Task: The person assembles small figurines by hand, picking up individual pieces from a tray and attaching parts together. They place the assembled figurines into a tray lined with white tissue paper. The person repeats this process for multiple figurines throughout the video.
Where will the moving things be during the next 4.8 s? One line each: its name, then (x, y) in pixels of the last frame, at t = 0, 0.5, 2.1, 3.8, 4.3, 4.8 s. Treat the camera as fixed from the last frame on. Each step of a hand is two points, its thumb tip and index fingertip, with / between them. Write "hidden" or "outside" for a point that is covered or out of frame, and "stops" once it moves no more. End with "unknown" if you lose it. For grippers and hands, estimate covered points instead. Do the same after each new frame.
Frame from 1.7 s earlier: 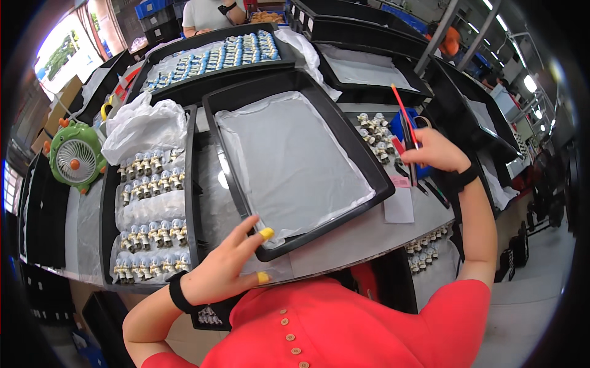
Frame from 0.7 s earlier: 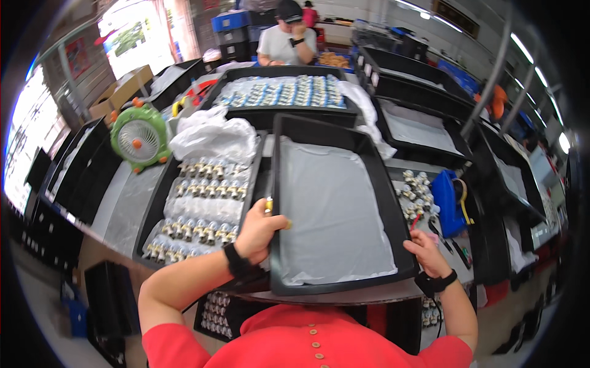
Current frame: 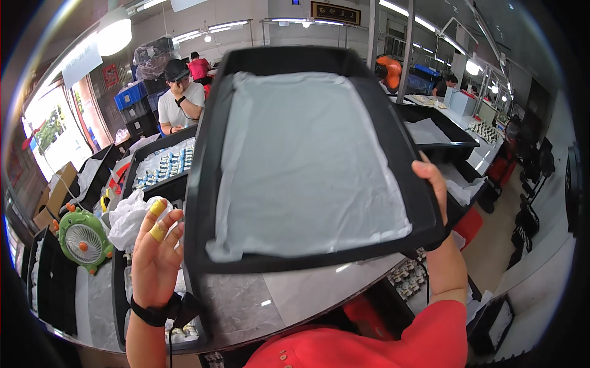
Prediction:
empty black tray with white liner: (309, 161) (426, 101) hidden hidden hidden hidden
black tray full of figurines: hidden hidden outside (239, 363) (247, 361) (246, 362)
left hand: (158, 226)/(166, 204) (87, 328)/(82, 316) outside (262, 359)/(268, 358) (270, 362)/(272, 362) (265, 363)/(268, 362)
right hand: (419, 164)/(399, 153) (457, 114)/(456, 116) unknown

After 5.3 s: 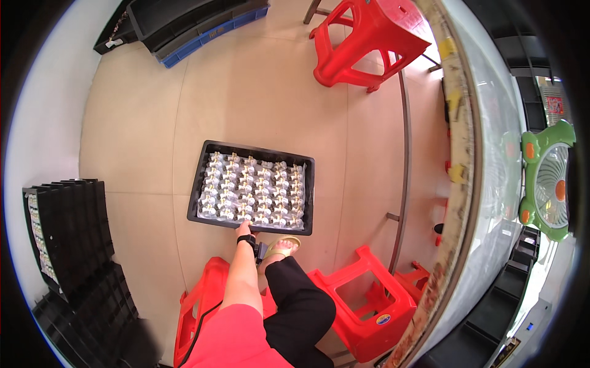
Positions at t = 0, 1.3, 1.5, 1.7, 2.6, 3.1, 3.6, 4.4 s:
black tray full of figurines: (253, 189) (306, 240) (316, 251) (334, 270) (396, 290) (404, 281) (398, 276) (409, 300)
left hand: (247, 219)/(247, 220) (277, 287)/(279, 276) (291, 304)/(292, 289) (306, 320)/(309, 306) (381, 321)/(379, 319) (391, 326)/(386, 323) (384, 294)/(377, 284) (391, 326)/(390, 318)
right hand: (367, 365)/(372, 367) (374, 300)/(362, 280) (367, 304)/(363, 289) (370, 321)/(376, 303) (408, 319)/(410, 314) (424, 300)/(426, 295) (425, 293)/(427, 287) (408, 321)/(410, 316)

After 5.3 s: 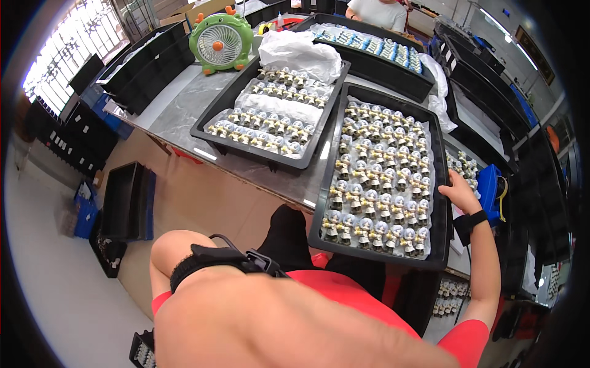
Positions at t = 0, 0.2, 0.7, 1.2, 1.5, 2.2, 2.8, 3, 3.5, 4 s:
small white-haired figurine: (330, 225) (330, 225) (330, 225) (330, 222) (332, 219) (387, 138) (368, 156) (366, 156) (376, 146) (414, 129)
left hand: outside outside (305, 167)/(311, 141) (294, 176)/(303, 153) (314, 161)/(321, 136) (382, 138)/(385, 125) (360, 152)/(369, 149) (357, 153)/(367, 149) (366, 142)/(377, 139) (400, 127)/(412, 122)
right hand: (442, 187)/(443, 173) (431, 171)/(435, 147) (359, 195)/(354, 180) (341, 240)/(331, 207) (342, 235)/(330, 203) (386, 164)/(404, 117) (367, 184)/(380, 128) (368, 182)/(382, 127) (374, 173)/(394, 119) (402, 151)/(431, 108)

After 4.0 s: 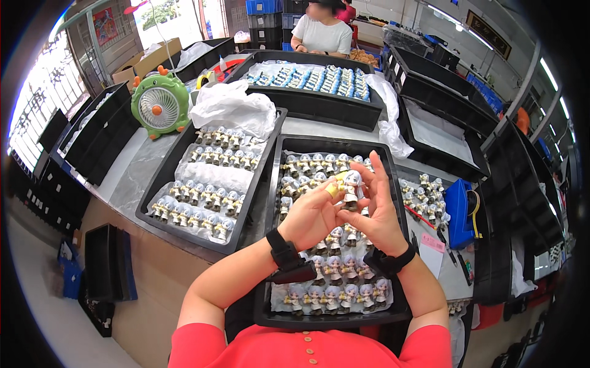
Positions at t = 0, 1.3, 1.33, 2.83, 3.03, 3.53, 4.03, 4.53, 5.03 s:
small white-haired figurine: (351, 189) (343, 197) (342, 198) (339, 190) (340, 189) (343, 192) (346, 194) stops
left hand: (336, 187)/(352, 175) (324, 183)/(351, 188) (325, 184)/(351, 188) (324, 183)/(345, 177) (322, 183)/(344, 179) (327, 188)/(338, 171) (325, 191)/(337, 172) stops
right hand: (342, 215)/(373, 153) (331, 231)/(345, 182) (330, 230)/(345, 181) (338, 219)/(344, 174) (338, 219)/(343, 175) (343, 214)/(352, 178) (343, 213)/(351, 181) (348, 209)/(357, 187) (349, 210)/(354, 193)

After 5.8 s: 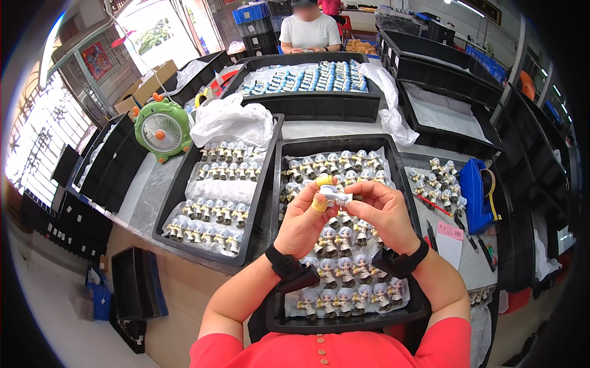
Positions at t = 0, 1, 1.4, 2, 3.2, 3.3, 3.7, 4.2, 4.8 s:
small white-haired figurine: (336, 196) (336, 195) (337, 191) (340, 189) (340, 190) (347, 190) (330, 186) (229, 142) hidden
left hand: (318, 196)/(331, 178) (318, 196)/(328, 177) (319, 192)/(328, 172) (323, 193)/(328, 169) (332, 204)/(326, 164) (341, 207)/(337, 170) (322, 194)/(319, 166) (230, 148)/(225, 140) (257, 148)/(251, 143)
right hand: (352, 205)/(347, 190) (352, 205)/(349, 188) (351, 207)/(353, 182) (353, 203)/(358, 182) (356, 200)/(361, 182) (362, 193)/(359, 180) (358, 194)/(339, 192) (361, 191)/(347, 184) (360, 193)/(348, 188)

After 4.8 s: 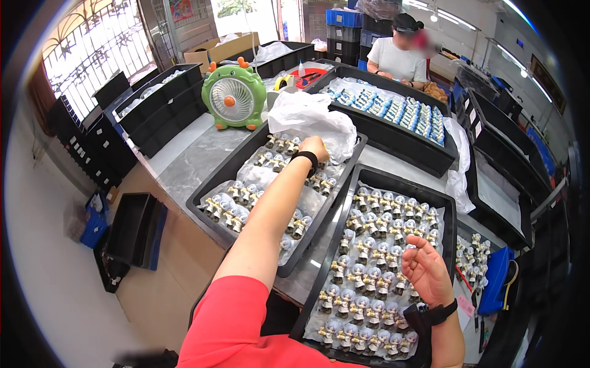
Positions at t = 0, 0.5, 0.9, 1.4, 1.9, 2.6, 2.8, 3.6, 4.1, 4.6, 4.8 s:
small white-haired figurine: (330, 332) (330, 332) (330, 332) (330, 332) (332, 331) (383, 270) (397, 260) (407, 250) (395, 259) stops
left hand: (325, 157)/(319, 149) (321, 154)/(324, 146) (316, 151)/(318, 143) (374, 226)/(378, 218) (360, 264)/(369, 257) (376, 265)/(385, 244) (387, 257)/(397, 233) (396, 238)/(408, 232) (381, 251)/(393, 239) stops
right hand: (423, 250)/(411, 239) (421, 252)/(410, 240) (414, 251)/(405, 240) (366, 292)/(366, 279) (339, 337)/(336, 322) (383, 287)/(395, 244) (381, 288)/(411, 232) (397, 269)/(420, 228) (384, 288)/(404, 241) (383, 288)/(399, 240) (382, 289)/(398, 239)

